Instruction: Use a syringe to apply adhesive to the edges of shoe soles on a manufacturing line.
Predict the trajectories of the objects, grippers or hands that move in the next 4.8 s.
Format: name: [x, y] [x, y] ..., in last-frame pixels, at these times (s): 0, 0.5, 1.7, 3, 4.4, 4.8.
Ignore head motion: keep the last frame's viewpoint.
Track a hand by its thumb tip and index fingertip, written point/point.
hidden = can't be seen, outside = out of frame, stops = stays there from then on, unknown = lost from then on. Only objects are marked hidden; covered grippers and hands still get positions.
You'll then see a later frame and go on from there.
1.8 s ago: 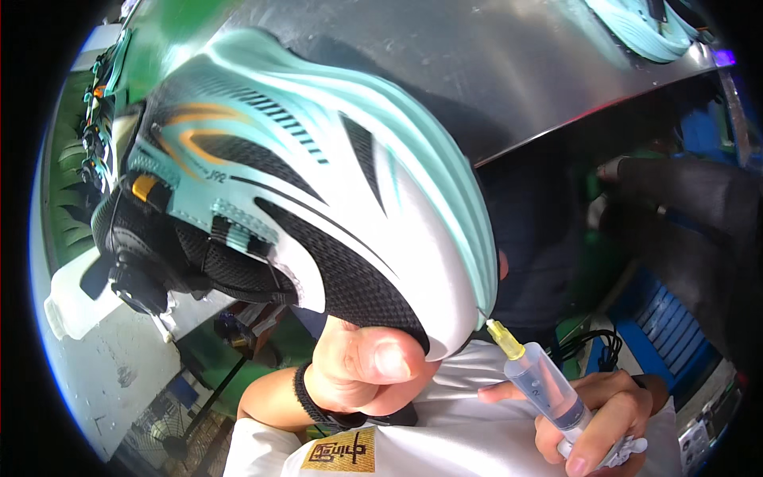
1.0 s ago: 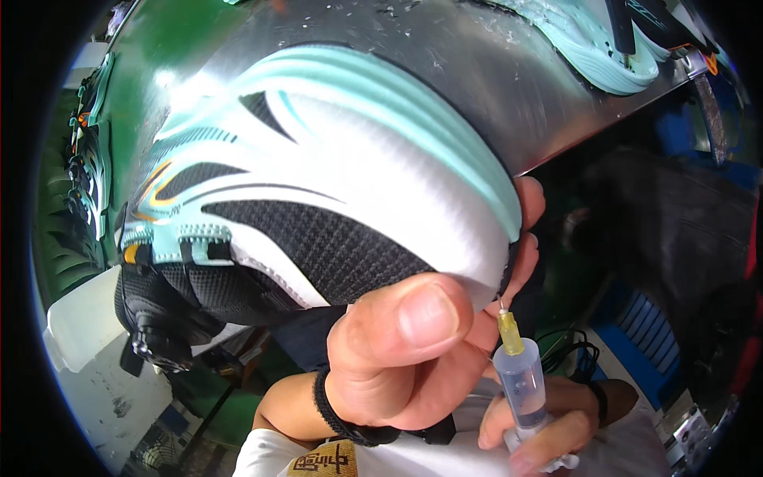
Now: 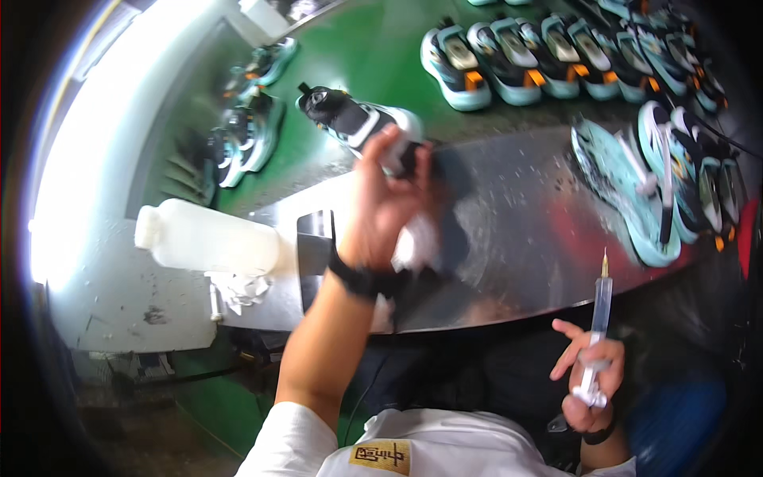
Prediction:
clear syringe with yellow needle: [601, 312] [600, 246] [598, 312] [496, 331] [501, 339] [512, 338]
teal and black sneaker: [358, 125] [270, 124] stops
teal and black sneaker: [454, 68] [455, 62] [447, 233] [420, 228] [355, 335] [376, 310]
left hand: [386, 135]/[398, 140] [461, 80]/[431, 49] [486, 200]/[483, 135] [312, 156]/[381, 121] [299, 375]/[310, 363] [358, 413]/[372, 383]
right hand: [566, 404]/[588, 356] [585, 323]/[593, 275] [593, 455]/[610, 400] [533, 413]/[529, 376] [561, 388]/[536, 364] [571, 389]/[549, 358]

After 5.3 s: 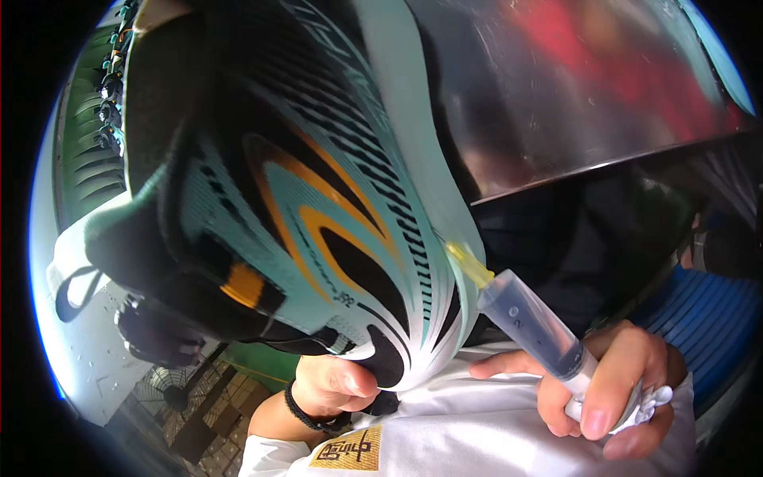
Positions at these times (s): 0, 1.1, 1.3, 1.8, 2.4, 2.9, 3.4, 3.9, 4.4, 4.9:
clear syringe with yellow needle: [533, 326] [637, 404] [647, 401] [643, 379] [626, 368] [759, 205] [699, 52] [702, 60] [709, 63] [735, 113]
teal and black sneaker: [286, 191] [473, 176] [541, 170] [627, 108] [665, 64] hidden [145, 54] [136, 78] [115, 82] [115, 82]
left hand: [347, 375]/[371, 314] [568, 391]/[581, 255] [628, 383]/[637, 226] [731, 300]/[699, 166] unknown
right hand: [600, 456]/[603, 433] outside outside outside/[600, 463] [580, 448]/[590, 430] [687, 393]/[732, 296] [707, 224]/[700, 115] [710, 227]/[708, 121] [691, 198]/[704, 107] [720, 209]/[723, 129]

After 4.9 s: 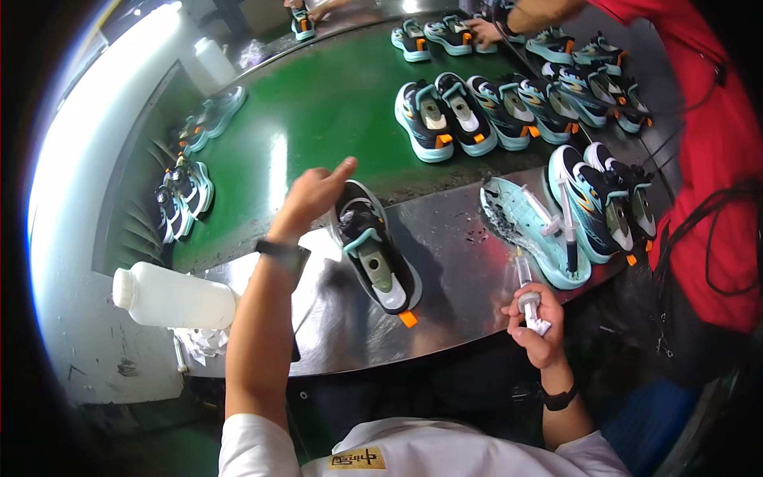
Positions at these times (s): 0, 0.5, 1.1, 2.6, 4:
clear syringe with yellow needle: [526, 284] [470, 332] [456, 340] [458, 373] [450, 366]
teal and black sneaker: [374, 248] [363, 298] [368, 285] [312, 386] [339, 347]
left hand: [358, 165]/[339, 186] [328, 177]/[383, 241] [342, 221]/[366, 195] [213, 263]/[223, 262] [352, 424]/[357, 404]
right hand: [516, 330]/[519, 295] [500, 436]/[499, 393] [497, 425]/[481, 385] [517, 391]/[497, 373] [500, 396]/[484, 375]

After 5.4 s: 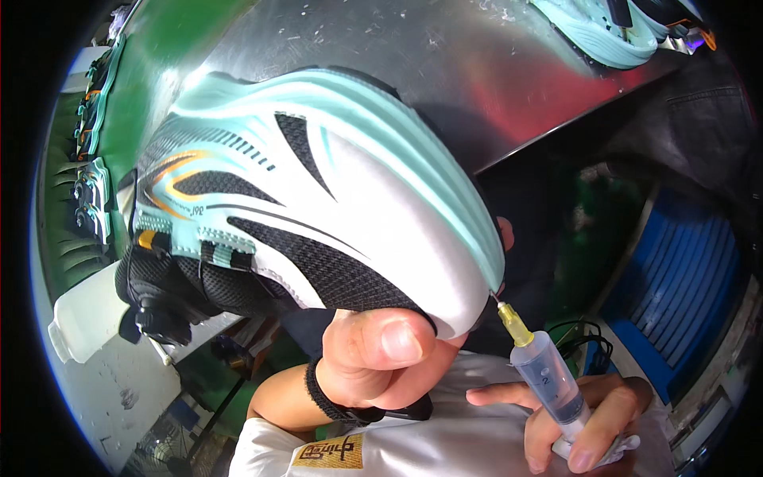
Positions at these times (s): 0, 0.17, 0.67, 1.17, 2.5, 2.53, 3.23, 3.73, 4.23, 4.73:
clear syringe with yellow needle: [548, 377] [561, 366] [552, 348] [542, 362] [479, 39] [476, 39] [534, 29] [140, 196] hidden [309, 256]
teal and black sneaker: [310, 209] [327, 195] [316, 119] [275, 89] hidden hidden hidden hidden hidden hidden
teal and black sneaker: hidden hidden hidden hidden outside outside hidden [123, 188] [175, 203] [124, 162]
left hand: [362, 385]/[446, 176] [431, 314]/[470, 163] [418, 149]/[524, 103] [308, 61]/[478, 28] unknown
right hand: outside/[586, 467] outside/[596, 462] [512, 466]/[512, 451] [509, 471]/[491, 444] [467, 181]/[465, 85] [468, 180]/[464, 84] [539, 175]/[520, 77] unknown

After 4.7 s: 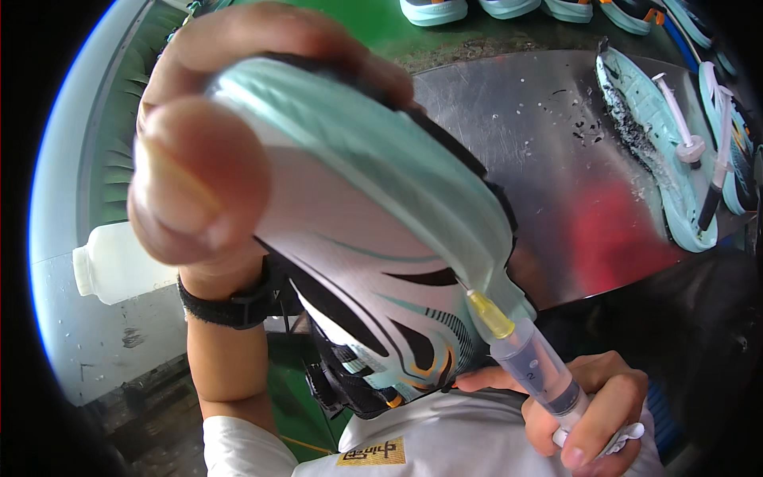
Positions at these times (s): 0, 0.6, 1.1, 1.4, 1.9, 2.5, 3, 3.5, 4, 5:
clear syringe with yellow needle: [536, 370] [531, 366] [551, 363] [535, 341] [521, 348] [527, 356] [536, 400] [562, 434] [597, 423] [584, 422]
teal and black sneaker: [376, 233] [415, 243] [359, 326] [339, 333] [334, 326] [356, 315] [385, 290] [472, 311] [593, 318] [699, 364]
left hand: [132, 328]/[296, 59] [212, 69]/[312, 30] [202, 188]/[212, 156] [220, 264]/[217, 232] [273, 366]/[266, 331] [345, 420]/[357, 372] [413, 441]/[445, 377] [493, 422]/[510, 345] [595, 386]/[607, 301] [660, 345]/[675, 287]
right hand: outside/[589, 462] [584, 448]/[579, 422] [605, 414]/[598, 390] [611, 389]/[591, 362] [594, 399]/[572, 379] [585, 422]/[568, 400] [568, 469]/[567, 449] outside outside/[609, 476] outside/[542, 463]

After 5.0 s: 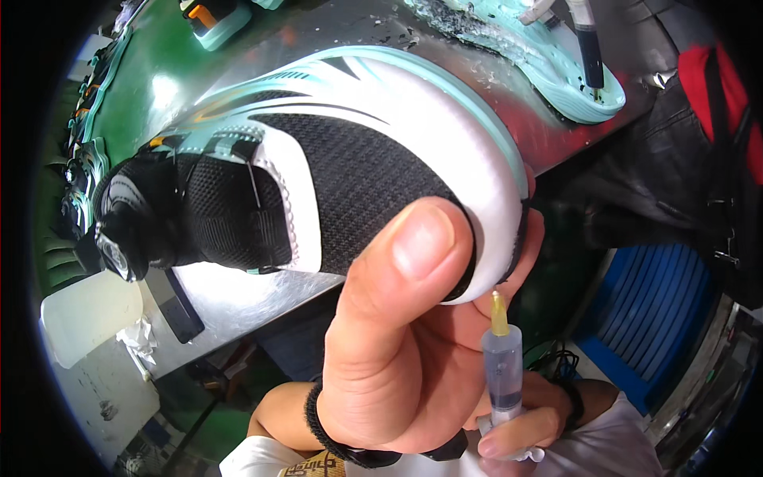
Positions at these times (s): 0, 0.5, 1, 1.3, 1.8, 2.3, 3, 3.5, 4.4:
clear syringe with yellow needle: [503, 372] [490, 128] [492, 88] [508, 103] [497, 73] [281, 440] [330, 332] [341, 316] [385, 285]
teal and black sneaker: [316, 179] [95, 125] [77, 140] [77, 140] [77, 140] [77, 140] hidden hidden hidden
teal and black sneaker: hidden [198, 5] [205, 4] [166, 68] [266, 135] [70, 278] [66, 206] [135, 203] [241, 333]
left hand: [378, 215]/[469, 142] [122, 111]/[129, 113] [231, 12]/outside [164, 77]/[154, 64] [230, 22]/[220, 64] [127, 417]/[65, 150] unknown
right hand: [480, 454]/[463, 434] [473, 365]/[495, 197] [479, 221]/[484, 128] [506, 213]/[501, 143] [560, 317]/[538, 180] unknown

